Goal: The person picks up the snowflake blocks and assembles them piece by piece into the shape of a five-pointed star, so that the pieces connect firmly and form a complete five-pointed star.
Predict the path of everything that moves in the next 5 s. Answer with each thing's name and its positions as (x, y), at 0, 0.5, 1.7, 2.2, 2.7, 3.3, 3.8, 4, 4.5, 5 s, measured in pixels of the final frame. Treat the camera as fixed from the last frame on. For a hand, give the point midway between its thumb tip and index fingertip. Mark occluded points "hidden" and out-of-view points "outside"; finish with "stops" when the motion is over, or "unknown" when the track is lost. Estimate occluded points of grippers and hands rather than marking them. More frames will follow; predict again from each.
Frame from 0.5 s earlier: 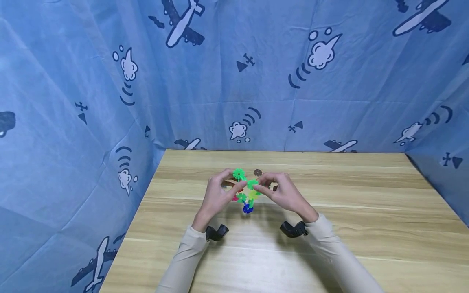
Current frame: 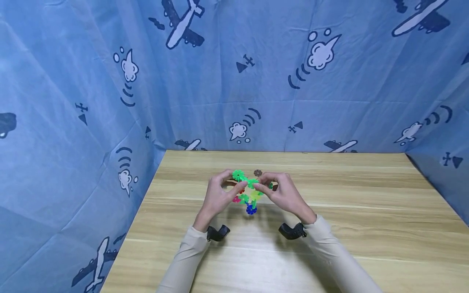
multicolored snowflake block star assembly: (248, 192) (247, 191) (249, 191) (250, 193) (249, 191) (248, 187) (242, 185) (240, 182) (232, 174) (229, 175)
green snowflake block: (253, 183) (252, 182) (253, 182) (254, 184) (253, 179) (251, 177) (246, 175) (242, 173) (232, 165) (229, 165)
left hand: (254, 181) (254, 180) (254, 181) (255, 182) (254, 179) (256, 178) (249, 175) (245, 173) (235, 165) (232, 164)
right hand: (262, 187) (260, 186) (261, 187) (261, 188) (260, 184) (260, 179) (263, 170) (269, 165) (254, 176) (234, 180)

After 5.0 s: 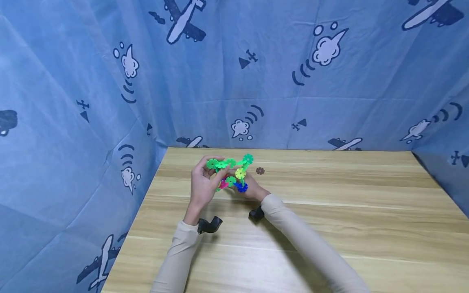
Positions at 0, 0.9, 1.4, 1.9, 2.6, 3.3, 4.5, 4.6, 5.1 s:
multicolored snowflake block star assembly: (232, 173) (231, 175) (232, 177) (236, 180) (238, 181) (240, 184) (241, 186) stops
green snowflake block: (231, 164) (231, 165) (232, 165) (236, 168) (240, 169) (242, 172) (242, 177) stops
white, blue and purple snowflake block cluster: hidden hidden (244, 169) (264, 159) (261, 160) (255, 164) (255, 169) stops
left hand: (235, 163) (235, 164) (236, 165) (240, 168) (244, 170) (247, 173) (249, 178) stops
right hand: (236, 178) (245, 180) (256, 169) (267, 160) (266, 160) (258, 165) (258, 172) stops

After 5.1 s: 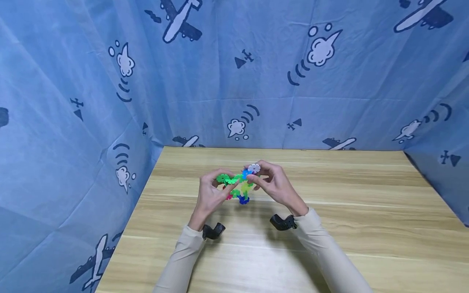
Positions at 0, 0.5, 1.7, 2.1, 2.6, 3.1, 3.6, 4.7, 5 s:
multicolored snowflake block star assembly: (237, 188) (238, 189) (245, 192) stops
white, blue and purple snowflake block cluster: (251, 171) (250, 172) (247, 174) (244, 172) (242, 171) (239, 170) stops
brown snowflake block: hidden hidden hidden (257, 169) (256, 169) (264, 172) (263, 166) (249, 179) (249, 180)
left hand: (246, 180) (246, 181) (257, 178) (254, 176) (250, 175) (249, 174) stops
right hand: (254, 174) (253, 175) (259, 171) (270, 163) (269, 169) (271, 174) (271, 167) (258, 182) (258, 183)

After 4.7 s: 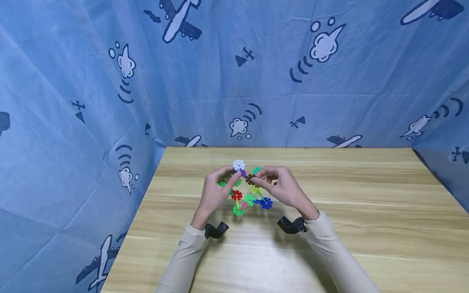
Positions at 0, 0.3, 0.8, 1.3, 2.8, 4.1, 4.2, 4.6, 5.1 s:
right hand: (261, 182) (260, 183) (260, 183) (259, 182) (271, 168) (269, 170) stops

